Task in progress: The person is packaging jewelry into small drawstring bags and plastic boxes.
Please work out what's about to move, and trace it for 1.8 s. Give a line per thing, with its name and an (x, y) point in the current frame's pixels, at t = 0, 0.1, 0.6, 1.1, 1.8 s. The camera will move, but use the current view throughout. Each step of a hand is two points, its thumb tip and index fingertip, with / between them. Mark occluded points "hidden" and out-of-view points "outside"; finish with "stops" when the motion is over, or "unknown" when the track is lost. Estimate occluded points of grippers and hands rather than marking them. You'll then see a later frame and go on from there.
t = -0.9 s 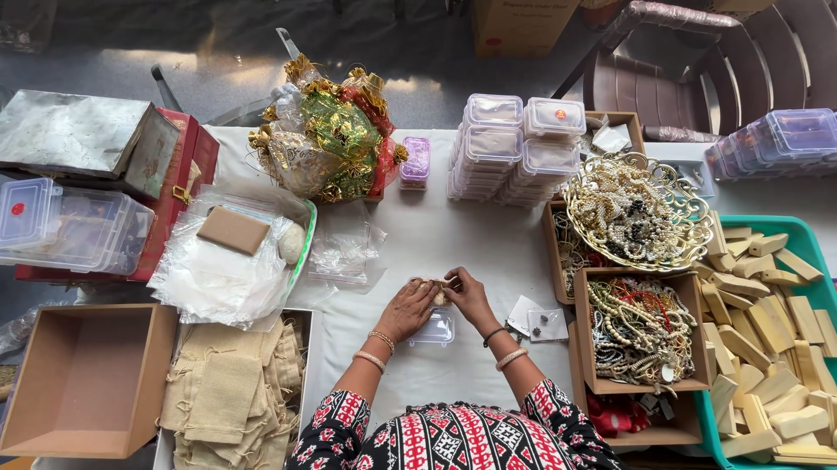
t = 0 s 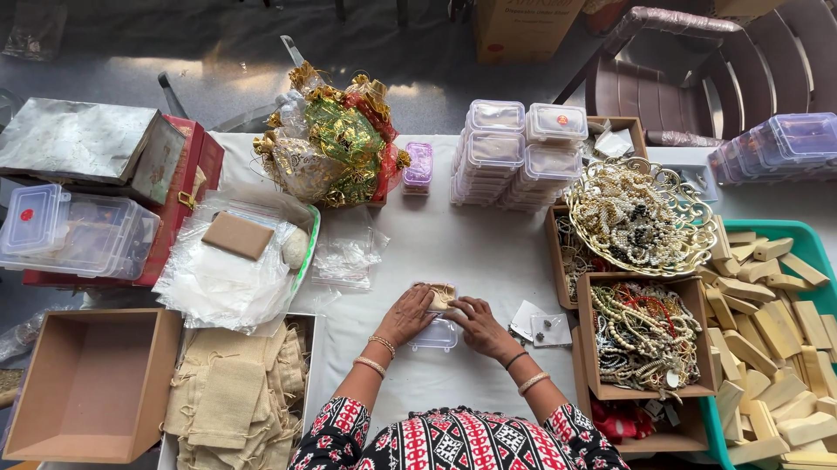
small clear plastic box with hinged lid: (435, 313) (437, 312) (434, 294) (437, 299) (442, 300)
left hand: (435, 315)/(431, 291) (434, 314)/(431, 290) (422, 289)/(414, 267) (428, 299)/(418, 280) (438, 305)/(431, 290)
right hand: (465, 325)/(447, 309) (458, 340)/(443, 318) (442, 302)/(447, 266) (448, 295)/(451, 270) (455, 292)/(451, 280)

